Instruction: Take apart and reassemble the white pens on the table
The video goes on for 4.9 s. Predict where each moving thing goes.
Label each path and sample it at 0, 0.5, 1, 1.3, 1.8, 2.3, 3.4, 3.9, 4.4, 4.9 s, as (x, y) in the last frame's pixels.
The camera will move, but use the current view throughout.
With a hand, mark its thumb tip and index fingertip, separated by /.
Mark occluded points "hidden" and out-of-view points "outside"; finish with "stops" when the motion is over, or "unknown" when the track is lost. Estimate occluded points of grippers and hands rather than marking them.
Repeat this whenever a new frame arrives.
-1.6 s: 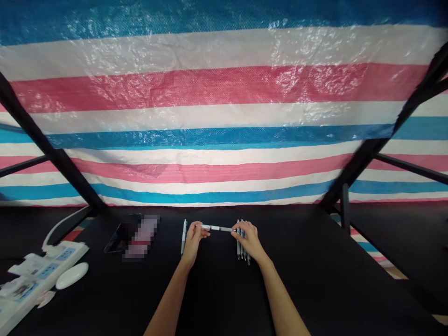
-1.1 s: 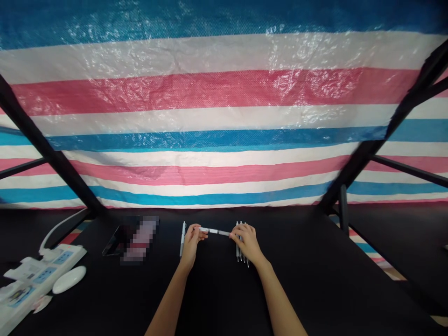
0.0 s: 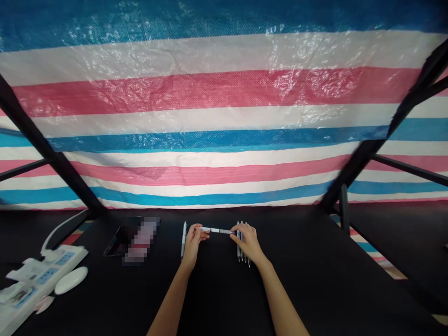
white pen with grey grip: (216, 231) (215, 231) (214, 231) (213, 232) (205, 246) (207, 250) stops
left hand: (201, 226)/(202, 226) (202, 227)/(200, 221) (201, 225)/(201, 221) (201, 225)/(200, 220) (205, 219)/(208, 225) (212, 222)/(205, 233) stops
right hand: (230, 233)/(231, 232) (233, 228)/(234, 244) (228, 235)/(228, 236) (227, 236)/(227, 240) (235, 228)/(231, 232) (253, 218)/(246, 225) (258, 216)/(252, 223) stops

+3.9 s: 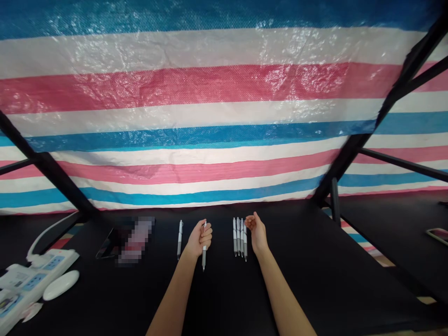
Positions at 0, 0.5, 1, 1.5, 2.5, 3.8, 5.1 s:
white pen with grey grip: (204, 245) (204, 248) (204, 247) (204, 248) (204, 248) hidden (183, 238)
left hand: (208, 219)/(203, 230) (208, 220)/(202, 230) (208, 220)/(202, 229) (208, 221)/(202, 230) (209, 220)/(204, 230) (191, 224)/(193, 215) (217, 224)/(214, 214)
right hand: (253, 211)/(248, 218) (253, 211)/(248, 218) (253, 211)/(248, 218) (254, 211)/(249, 218) (253, 211)/(249, 218) (237, 223)/(239, 230) (227, 229)/(228, 233)

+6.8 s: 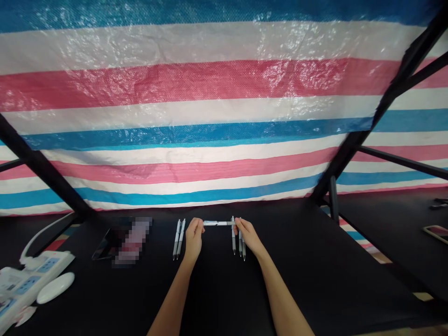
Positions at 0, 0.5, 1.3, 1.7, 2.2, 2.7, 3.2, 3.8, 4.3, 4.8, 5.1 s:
white pen with grey grip: (219, 223) (221, 225) (220, 225) (218, 224) (217, 226) (217, 227) (213, 226) (207, 227) (207, 226) (214, 229) (214, 228)
left hand: (201, 219)/(204, 229) (207, 222)/(206, 233) (206, 219)/(201, 233) (202, 219)/(198, 233) (202, 219)/(197, 233) (202, 219)/(196, 234) (198, 218)/(193, 235) (192, 219)/(186, 234) (192, 220)/(187, 234) (200, 221)/(195, 235) (200, 221)/(196, 235)
right hand: (237, 217)/(236, 233) (236, 216)/(237, 232) (232, 220)/(228, 217) (233, 220)/(230, 211) (230, 223)/(227, 224) (227, 228)/(226, 220) (228, 227)/(225, 226) (234, 225)/(231, 224) (234, 226)/(232, 225) (223, 229)/(220, 227) (223, 228)/(220, 226)

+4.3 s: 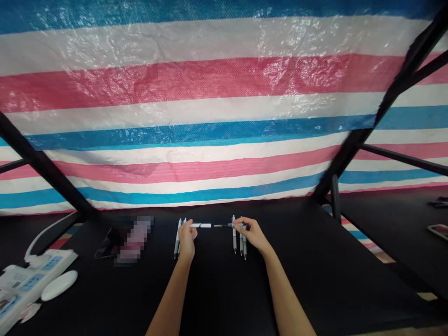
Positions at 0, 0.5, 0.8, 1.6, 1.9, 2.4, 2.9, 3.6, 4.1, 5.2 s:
white pen with grey grip: (208, 225) (214, 228) (215, 227) (215, 226) (215, 226) (214, 226) (215, 226) (215, 227) (220, 225) (205, 242)
left hand: (193, 219)/(188, 233) (201, 220)/(196, 234) (200, 220)/(197, 234) (200, 219)/(196, 234) (200, 219)/(196, 234) (200, 219)/(195, 234) (200, 219)/(196, 234) (201, 219)/(196, 234) (207, 220)/(202, 234) (202, 215)/(203, 230)
right hand: (234, 225)/(232, 224) (224, 228)/(221, 226) (223, 227)/(221, 225) (228, 227)/(228, 229) (230, 225)/(228, 229) (229, 226)/(228, 229) (228, 227)/(228, 228) (229, 224)/(230, 235) (235, 217)/(241, 234) (237, 217)/(236, 230)

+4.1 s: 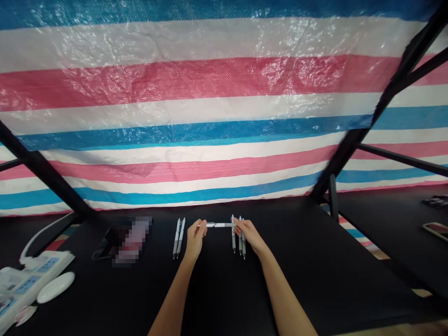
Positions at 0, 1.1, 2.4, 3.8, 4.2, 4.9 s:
white pen with grey grip: (219, 225) (204, 242) (208, 241) stops
right hand: (234, 217)/(240, 234) (235, 217)/(235, 230) (250, 209)/(246, 219) stops

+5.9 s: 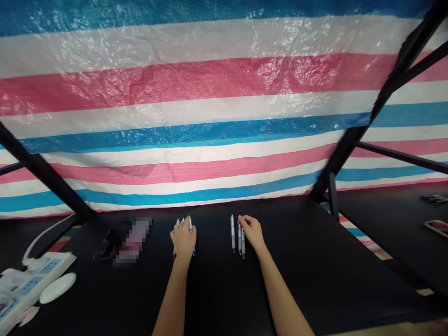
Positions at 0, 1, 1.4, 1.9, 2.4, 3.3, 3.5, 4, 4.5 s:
white pen with grey grip: (232, 233) (232, 228) (224, 225) (222, 222) (220, 225) (218, 226) (217, 224) (220, 224) (221, 221)
left hand: (193, 225)/(191, 217) (191, 221)/(193, 216) (212, 224)/(216, 215) (208, 221)/(211, 221) (205, 220)/(207, 228) (205, 220)/(198, 234) (203, 219)/(201, 232) (206, 220)/(206, 229) (205, 220)/(206, 219)
right hand: (239, 215)/(240, 226) (232, 224)/(230, 219) (228, 224)/(222, 223) (234, 217)/(232, 227) unknown

